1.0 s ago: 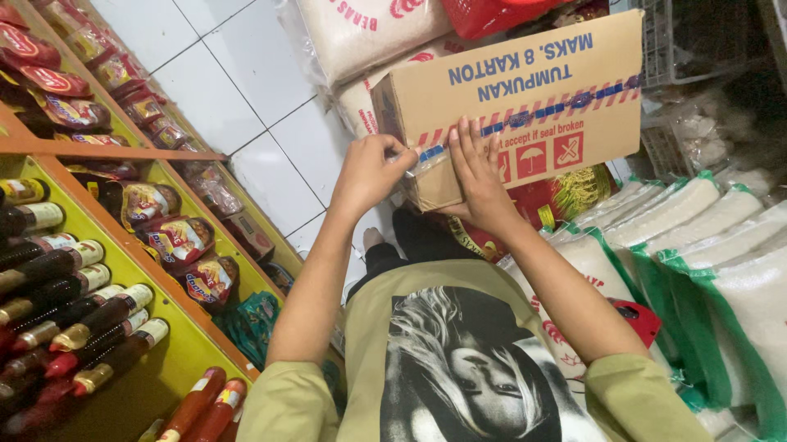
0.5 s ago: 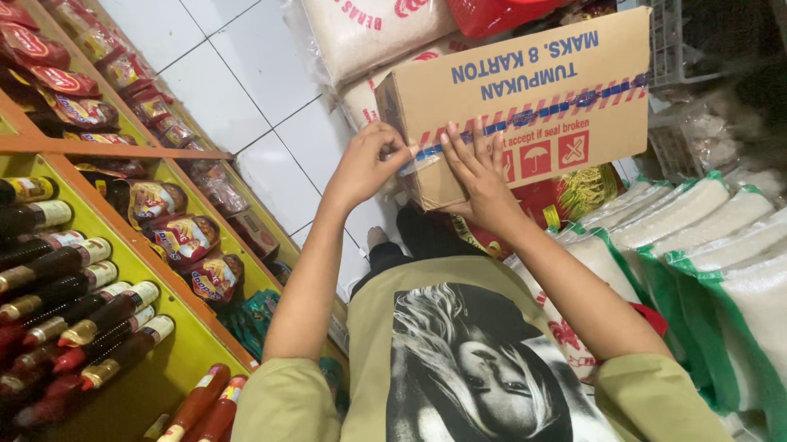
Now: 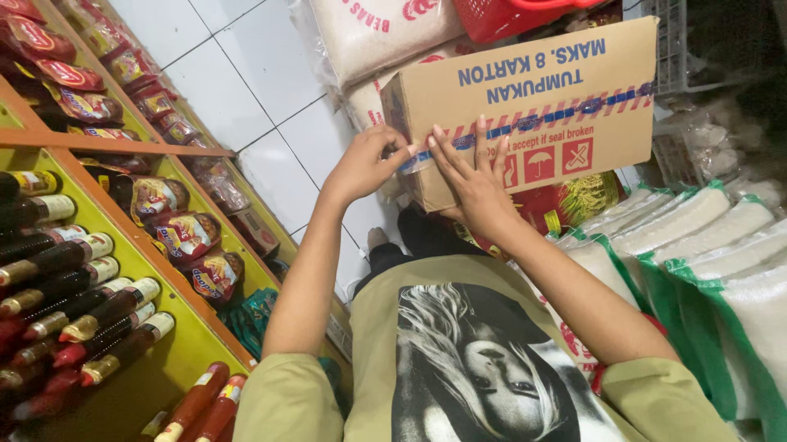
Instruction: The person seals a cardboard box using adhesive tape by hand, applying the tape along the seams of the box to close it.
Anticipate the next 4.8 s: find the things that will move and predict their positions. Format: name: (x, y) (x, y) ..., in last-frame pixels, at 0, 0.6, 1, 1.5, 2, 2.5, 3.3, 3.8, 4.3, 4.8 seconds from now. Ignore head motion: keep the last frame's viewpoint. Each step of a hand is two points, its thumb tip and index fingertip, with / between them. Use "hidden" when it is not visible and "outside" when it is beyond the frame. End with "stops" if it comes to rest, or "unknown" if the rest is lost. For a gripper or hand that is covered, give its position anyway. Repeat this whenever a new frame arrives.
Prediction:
cardboard box with blue tape: (521, 115) (527, 114) (526, 110) (526, 106) (518, 109) (509, 112) (523, 120) (528, 118) (526, 110) (515, 138)
left hand: (413, 151)/(404, 152) (410, 159)/(406, 155) (400, 153)/(401, 159) (404, 150)/(398, 153) (402, 149)/(398, 150) (392, 174)/(371, 143) (444, 163)/(413, 120) (440, 147)/(414, 102) (441, 142)/(417, 95) (415, 126)/(393, 89)
right hand: (441, 217)/(432, 141) (442, 188)/(421, 130) (450, 173)/(410, 131) (447, 171)/(406, 137) (440, 173)/(429, 132) (443, 168)/(431, 127) (434, 172)/(432, 127) (490, 149)/(505, 103) (619, 88)/(669, 67) (600, 153)/(609, 147)

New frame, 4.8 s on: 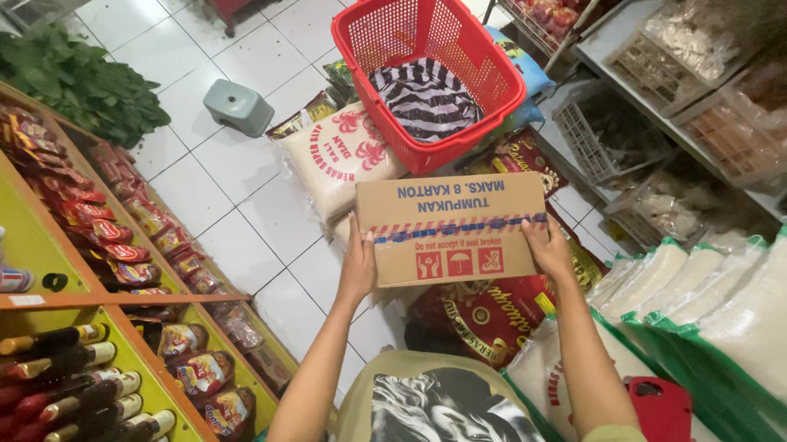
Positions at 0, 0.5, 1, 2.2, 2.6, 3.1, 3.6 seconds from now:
cardboard box with blue tape: (451, 230) (454, 228) (453, 228) (534, 139) (422, 184) (421, 181) (462, 189)
left hand: (369, 235)/(352, 214) (372, 228)/(355, 218) (368, 222)/(356, 212) (382, 171)/(356, 165) (205, 291)/(179, 260) (202, 419)/(154, 377) outside
right hand: (522, 227)/(533, 221) (529, 226)/(532, 232) (532, 224)/(525, 226) (649, 84)/(614, 107) (548, 86)/(522, 118) (488, 52)/(468, 84) (500, 33)/(457, 68)

